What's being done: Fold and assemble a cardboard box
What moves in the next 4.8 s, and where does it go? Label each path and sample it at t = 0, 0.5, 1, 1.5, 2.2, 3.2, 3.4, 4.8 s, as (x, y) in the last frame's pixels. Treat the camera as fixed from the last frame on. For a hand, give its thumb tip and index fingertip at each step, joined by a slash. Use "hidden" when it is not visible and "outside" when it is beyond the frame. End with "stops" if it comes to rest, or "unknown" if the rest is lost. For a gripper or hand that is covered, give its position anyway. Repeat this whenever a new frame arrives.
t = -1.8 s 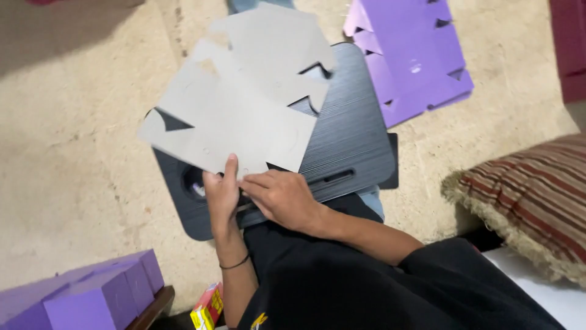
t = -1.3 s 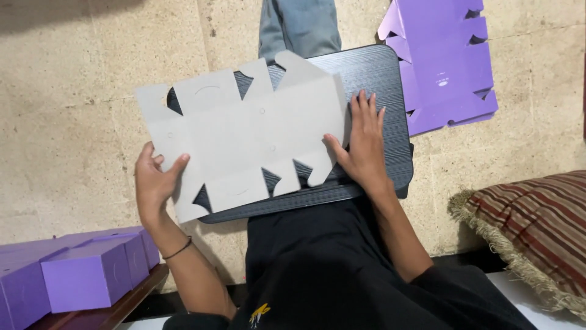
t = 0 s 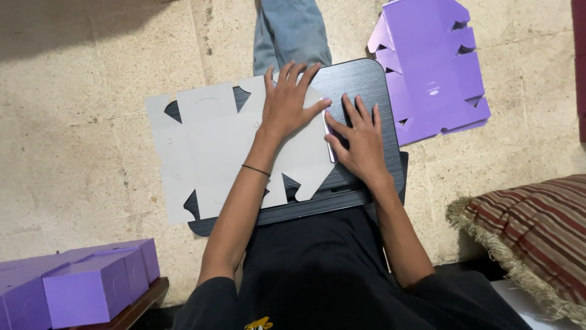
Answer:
left hand: (331, 100)/(318, 66) (326, 90)/(316, 68) (326, 90)/(315, 71) (323, 88)/(313, 71) (327, 89)/(316, 71) (323, 89)/(313, 71) (324, 88)/(312, 71) (306, 181)/(302, 168)
right hand: (328, 136)/(324, 115) (324, 100)/(327, 99) (324, 100)/(333, 103) (323, 106)/(335, 110) (333, 137)/(342, 141) (321, 95)/(338, 106) (322, 114)/(340, 129) (330, 150)/(332, 149)

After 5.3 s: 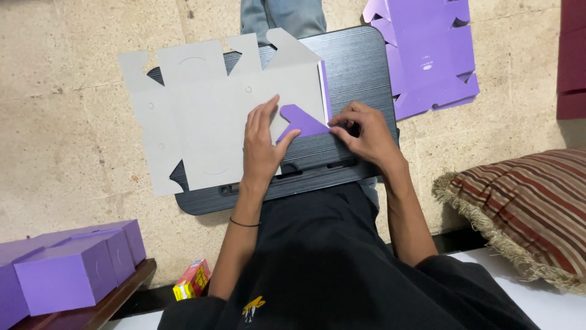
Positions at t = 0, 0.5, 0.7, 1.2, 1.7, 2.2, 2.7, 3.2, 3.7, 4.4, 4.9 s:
purple and grey cardboard box blank: (232, 112) (232, 111) (233, 113) (233, 112) (234, 111) (232, 111) (233, 112) (234, 113) (231, 114) (244, 114) (241, 113)
left hand: (299, 131)/(276, 96) (290, 133)/(276, 108) (297, 135)/(275, 108) (289, 132)/(274, 112) (289, 132)/(276, 111) (290, 131)/(273, 81) (300, 122)/(300, 77) (296, 124)/(301, 76) (296, 117)/(303, 76) (307, 118)/(316, 80) (307, 116)/(314, 79)
right hand: (333, 130)/(330, 124) (327, 131)/(334, 121) (327, 132)/(333, 118) (329, 132)/(336, 111) (324, 75)/(325, 53) (321, 72)/(315, 74) (288, 98)/(292, 66) (292, 106)/(301, 67) (293, 107)/(300, 68) (306, 111)/(316, 70) (305, 110)/(315, 69)

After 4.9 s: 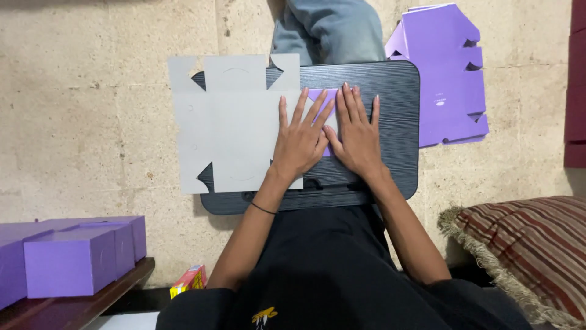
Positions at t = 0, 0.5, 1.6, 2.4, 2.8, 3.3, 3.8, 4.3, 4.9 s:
purple and grey cardboard box blank: (264, 123) (262, 121) (263, 117) (298, 114) (297, 114) (297, 116) (299, 111) stops
left hand: (324, 132)/(335, 99) (321, 126)/(332, 97) (324, 131)/(330, 105) (326, 182)/(323, 140) (322, 182)/(323, 142) (307, 166)/(313, 154) (321, 137)/(313, 133) (308, 139)/(304, 117) (306, 71)/(308, 40)
right hand: (323, 126)/(336, 91) (322, 121)/(331, 89) (320, 124)/(332, 92) (343, 123)/(345, 96) (338, 123)/(342, 95) (347, 136)/(346, 134) (332, 135)/(337, 133) (317, 139)/(335, 132) (323, 137)/(323, 124)

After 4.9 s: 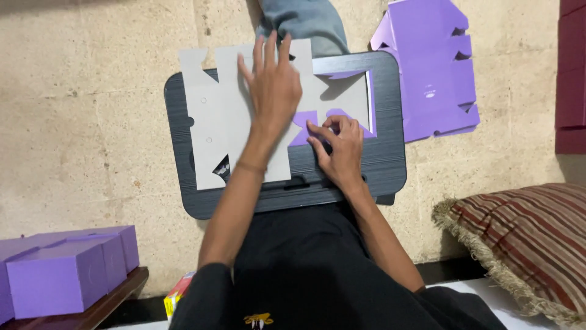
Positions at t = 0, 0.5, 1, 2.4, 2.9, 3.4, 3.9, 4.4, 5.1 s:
purple and grey cardboard box blank: (282, 112) (283, 111) (283, 111) (315, 108) (314, 107) (314, 112) (314, 109) (314, 104) (315, 95)
left hand: (289, 69)/(288, 37) (303, 102)/(306, 97) (308, 111)/(306, 99) (315, 294)/(359, 300) (382, 196)/(400, 207) (290, 185)/(292, 154) (281, 138)/(269, 120) (292, 133)/(277, 116) (289, 127)/(279, 102)
right hand: (309, 137)/(308, 124) (308, 138)/(310, 129) (312, 139)/(314, 136) (338, 131)/(343, 117) (336, 132)/(341, 119) (339, 135)/(333, 133) (339, 134)/(330, 133) (305, 133)/(322, 110) (302, 128)/(316, 96)

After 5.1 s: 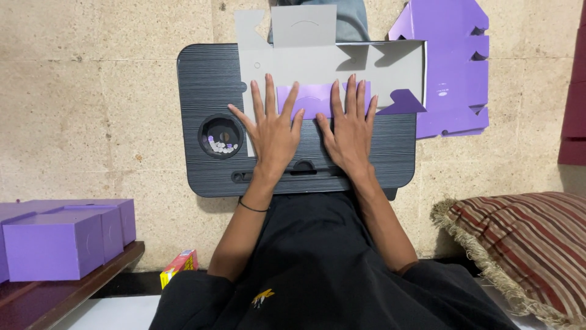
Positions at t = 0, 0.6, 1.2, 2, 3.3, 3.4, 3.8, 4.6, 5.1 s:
purple and grey cardboard box blank: (333, 81) (334, 81) (334, 81) (337, 81) (351, 91) (354, 92) (353, 90) (362, 82) (363, 83)
left hand: (304, 111)/(296, 84) (305, 110)/(280, 80) (290, 112)/(287, 83) (325, 70)/(317, 65) (333, 95)/(331, 61) (336, 98)/(334, 65) (297, 54)/(276, 24) (274, 81)/(289, 62) (283, 77)/(291, 55)
right hand: (316, 114)/(334, 82) (313, 110)/(342, 79) (327, 111)/(320, 86) (320, 113)/(322, 85) (338, 86)/(333, 56) (340, 88)/(333, 60) (349, 95)/(328, 65) (324, 79)/(318, 54) (290, 75)/(295, 47)

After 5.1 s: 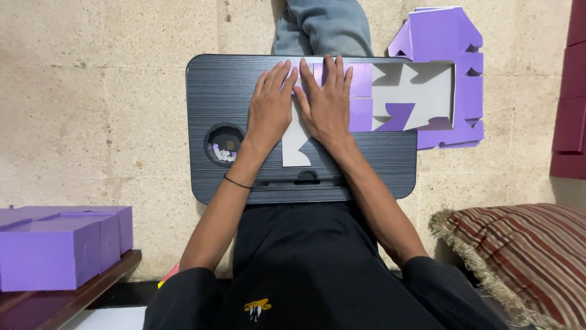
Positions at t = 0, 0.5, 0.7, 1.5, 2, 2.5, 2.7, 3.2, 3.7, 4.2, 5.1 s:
left hand: (289, 90)/(297, 69) (283, 109)/(296, 87) (280, 152)/(293, 97) (294, 120)/(290, 85) (308, 128)/(292, 86) (282, 127)/(291, 89) (283, 125)/(291, 89) (297, 132)/(292, 87) (312, 131)/(294, 85) (291, 115)/(294, 81) (298, 94)/(311, 62)
right hand: (296, 87)/(301, 61) (300, 85)/(308, 64) (304, 84)/(310, 65) (293, 98)/(317, 63) (291, 100)/(315, 65) (290, 100)/(315, 65) (290, 100)/(315, 66) (290, 101)/(314, 66) (292, 102)/(315, 65) (293, 101)/(315, 65) (300, 97)/(324, 58)

